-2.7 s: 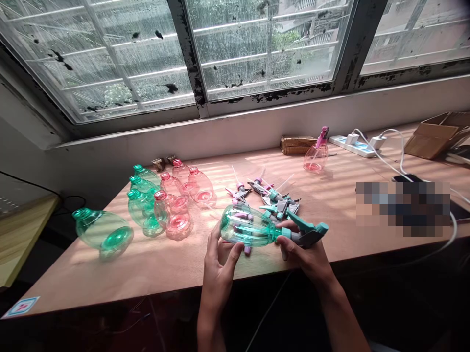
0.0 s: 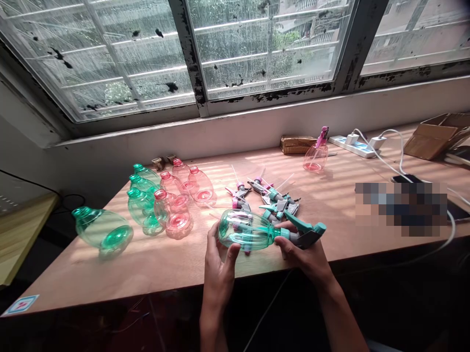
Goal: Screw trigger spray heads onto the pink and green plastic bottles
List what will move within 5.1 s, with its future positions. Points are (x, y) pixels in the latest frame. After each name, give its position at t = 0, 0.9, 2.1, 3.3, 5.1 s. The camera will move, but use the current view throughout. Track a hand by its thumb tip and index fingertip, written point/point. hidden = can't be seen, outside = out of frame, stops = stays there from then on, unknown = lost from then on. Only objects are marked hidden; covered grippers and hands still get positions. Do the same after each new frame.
green plastic bottle: (246, 230) (249, 227) (248, 228) (256, 260) hidden
teal and grey trigger spray head: (304, 234) (305, 232) (316, 224) (354, 278) hidden
left hand: (235, 239)/(224, 221) (246, 244)/(229, 223) (240, 239)/(227, 220) (227, 262)/(231, 224) (277, 264)/(281, 243)
right hand: (274, 237)/(275, 230) (277, 232)/(278, 227) (283, 231)/(283, 228) (310, 278)/(297, 261) unknown

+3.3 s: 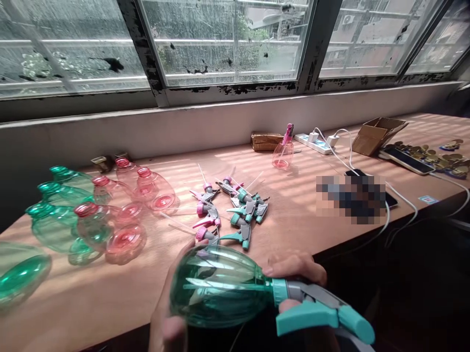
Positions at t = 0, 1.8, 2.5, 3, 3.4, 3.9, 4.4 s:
green plastic bottle: (219, 286) hidden (298, 165) stops
teal and grey trigger spray head: (323, 309) hidden (305, 135) stops
pink plastic bottle: (112, 233) (112, 233) (112, 233) (112, 233) (112, 233) (112, 233) (147, 246)
left hand: (166, 318)/(189, 243) (243, 286)/(246, 262) (215, 314)/(216, 287) (124, 308)/(119, 289) (118, 262)/(54, 265) (128, 233)/(84, 226) (171, 249)/(131, 236)

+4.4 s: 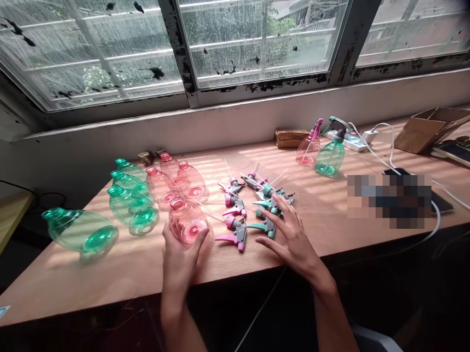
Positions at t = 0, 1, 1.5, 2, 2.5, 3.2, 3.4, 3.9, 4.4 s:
pink plastic bottle: (188, 223) (178, 232) (198, 243) (213, 242) (221, 236) (229, 240) (228, 235) (227, 240) (231, 225)
pink and grey trigger spray head: (236, 233) (271, 208) (304, 226) (276, 235) (265, 218) (286, 227) (287, 227) (287, 236) (290, 227)
left hand: (206, 228)/(174, 215) (186, 244)/(152, 231) (188, 251)/(171, 227) (198, 247)/(186, 221) (203, 238)/(194, 216) (216, 238)/(213, 217) (221, 241)/(209, 215) (219, 239)/(206, 221) (226, 242)/(211, 220)
right hand: (258, 236)/(258, 211) (287, 203)/(278, 201) (325, 203)/(310, 209) (283, 212)/(280, 205) (266, 230)/(263, 213) (265, 231)/(265, 229) (264, 228)/(265, 226) (259, 238)/(263, 229) (266, 227)/(263, 218)

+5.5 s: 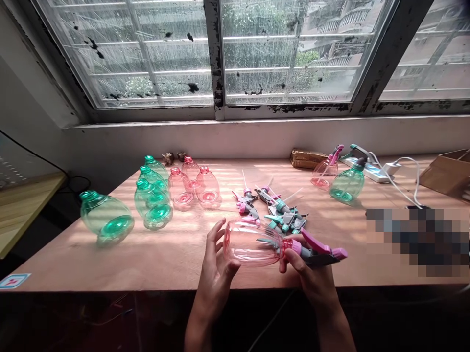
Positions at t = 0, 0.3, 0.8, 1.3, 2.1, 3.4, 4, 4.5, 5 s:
pink plastic bottle: (253, 243) (253, 242) (250, 245) (251, 239) (255, 235) (258, 235) (258, 232) (255, 234) (254, 235)
pink and grey trigger spray head: (317, 252) (314, 246) (310, 252) (310, 248) (317, 245) (318, 239) (319, 239) (315, 244) (314, 244)
left hand: (234, 255)/(226, 223) (242, 254)/(231, 222) (234, 246)/(225, 223) (244, 254)/(225, 220) (247, 252)/(231, 220) (251, 254)/(233, 220) (250, 235)/(237, 214) (246, 243)/(231, 214) (243, 237)/(233, 217)
right hand: (284, 247)/(284, 246) (286, 242)/(285, 240) (279, 247)/(278, 239) (283, 243)/(282, 237) (288, 238)/(287, 235) (289, 234)/(291, 235) (288, 235)/(291, 235) (287, 238)/(286, 233) (283, 240)/(284, 234)

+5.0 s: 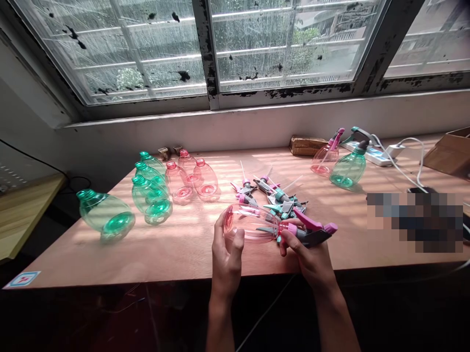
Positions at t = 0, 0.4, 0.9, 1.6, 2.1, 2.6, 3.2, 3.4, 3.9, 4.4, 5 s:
pink plastic bottle: (252, 226) (246, 227) (258, 215) (252, 218) (253, 217) (251, 216) (249, 221) (250, 220) (257, 218) (253, 219) (252, 221)
pink and grey trigger spray head: (311, 231) (305, 236) (318, 229) (311, 234) (313, 235) (307, 235) (303, 242) (306, 241) (318, 231) (310, 233) (312, 233)
left hand: (240, 228)/(230, 209) (239, 225)/(225, 214) (248, 232)/(231, 213) (244, 228)/(229, 210) (245, 232)/(224, 209) (241, 228)/(228, 209) (241, 228)/(223, 209) (243, 227)/(227, 210) (256, 237)/(229, 207) (243, 229)/(231, 210) (237, 230)/(224, 213)
right hand: (281, 228)/(282, 223) (277, 235)/(276, 226) (287, 224)/(290, 220) (281, 229)/(281, 223) (282, 230)/(284, 224) (278, 230)/(280, 227) (276, 237)/(280, 226) (276, 237)/(279, 225) (287, 223)/(286, 221) (283, 226)/(279, 225) (282, 230)/(280, 227)

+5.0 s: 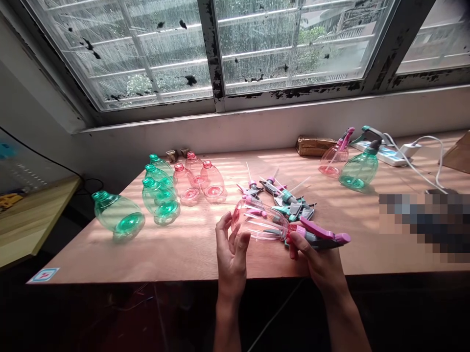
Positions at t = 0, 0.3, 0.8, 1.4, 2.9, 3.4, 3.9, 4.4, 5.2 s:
pink and grey trigger spray head: (322, 236) (321, 234) (327, 232) (327, 232) (322, 236) (326, 231) (323, 234) (334, 233) (325, 234)
left hand: (244, 231)/(232, 214) (247, 228)/(234, 212) (255, 237)/(232, 211) (255, 232)/(238, 212) (249, 227)/(239, 213) (259, 234)/(237, 208) (246, 226)/(240, 212) (254, 232)/(239, 210) (248, 228)/(236, 215)
right hand: (290, 232)/(288, 229) (291, 230)/(291, 226) (296, 227)/(296, 223) (296, 226)/(296, 225) (291, 231)/(292, 226) (297, 226)/(296, 224) (293, 230)/(291, 229) (302, 225)/(301, 223) (293, 230)/(293, 224)

